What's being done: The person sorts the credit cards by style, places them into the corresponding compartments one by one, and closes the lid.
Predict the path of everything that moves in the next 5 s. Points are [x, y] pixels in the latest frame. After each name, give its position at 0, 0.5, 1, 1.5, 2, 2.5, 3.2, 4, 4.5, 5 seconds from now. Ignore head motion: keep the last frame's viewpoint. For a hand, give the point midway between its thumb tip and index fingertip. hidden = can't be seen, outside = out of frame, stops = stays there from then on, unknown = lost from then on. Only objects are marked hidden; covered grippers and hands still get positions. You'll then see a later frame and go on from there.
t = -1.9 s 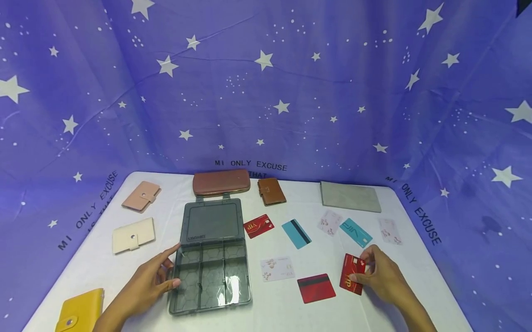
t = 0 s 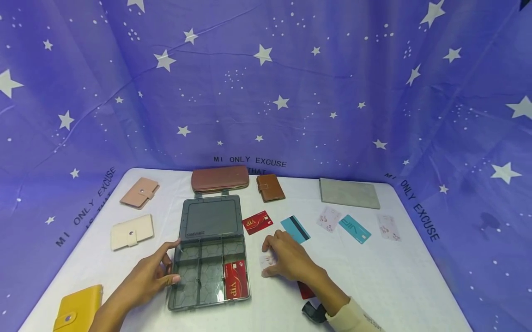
white floral card: [272, 264] [264, 252] [246, 241] [227, 251] [211, 283] stops
red VIP card: [257, 222] [257, 222] [257, 222] [257, 222] [257, 222] [257, 222] [257, 222] [251, 229] [235, 267] [236, 281]
right hand: [275, 263] [273, 239] [255, 231] [243, 239] [223, 267] [234, 248] [261, 225] [264, 216] [246, 253] [245, 270]

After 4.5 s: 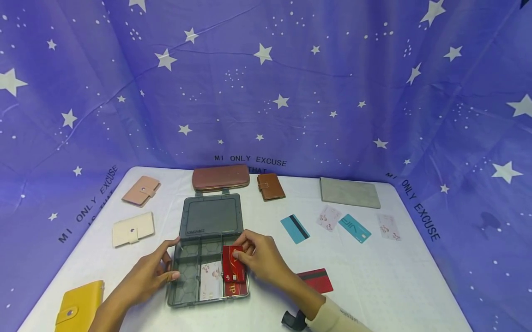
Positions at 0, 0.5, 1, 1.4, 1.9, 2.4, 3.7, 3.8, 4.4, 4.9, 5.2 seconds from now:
red VIP card: [234, 265] [235, 278] stops
teal card with magnetic stripe: [295, 229] [295, 229] [294, 229] [294, 229] [282, 229] [234, 246] [185, 283] stops
red card with magnetic stripe: [315, 281] [315, 281] [315, 281] [315, 281] [315, 281] [315, 281] [315, 281] [315, 281] [314, 282] [289, 260] [266, 255]
right hand: [245, 251] [244, 268] [285, 221] [303, 221] [294, 219] [250, 234] [254, 259] [275, 263] [320, 285] [301, 251] [279, 246]

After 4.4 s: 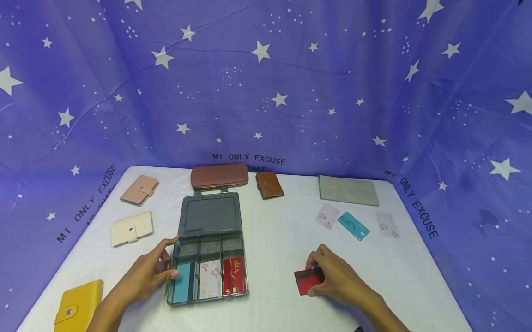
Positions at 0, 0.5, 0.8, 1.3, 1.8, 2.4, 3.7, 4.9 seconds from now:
red card with magnetic stripe: [312, 280] [287, 258] [264, 253] [233, 273] [234, 276] stops
white floral card: [327, 217] [327, 217] [327, 217] [327, 217] [327, 217] hidden [245, 256] [210, 280]
right hand: [319, 283] [300, 249] [277, 244] [248, 261] [248, 261] [321, 213] [259, 242] [284, 231]

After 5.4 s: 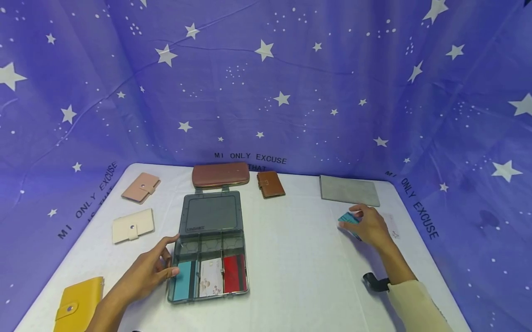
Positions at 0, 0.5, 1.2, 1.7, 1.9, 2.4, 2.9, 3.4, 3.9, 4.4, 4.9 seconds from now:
teal VIP card: [351, 223] [349, 223] [260, 255] [198, 268] [186, 279] stops
white floral card: [391, 225] [391, 225] [391, 225] [391, 225] [391, 225] [391, 225] [388, 224] [387, 224] [358, 236] [286, 257] [213, 272]
right hand: [356, 217] [359, 221] [274, 239] [213, 253] [208, 255] [275, 226] [378, 213] [400, 223] [366, 231] [297, 245] [234, 257]

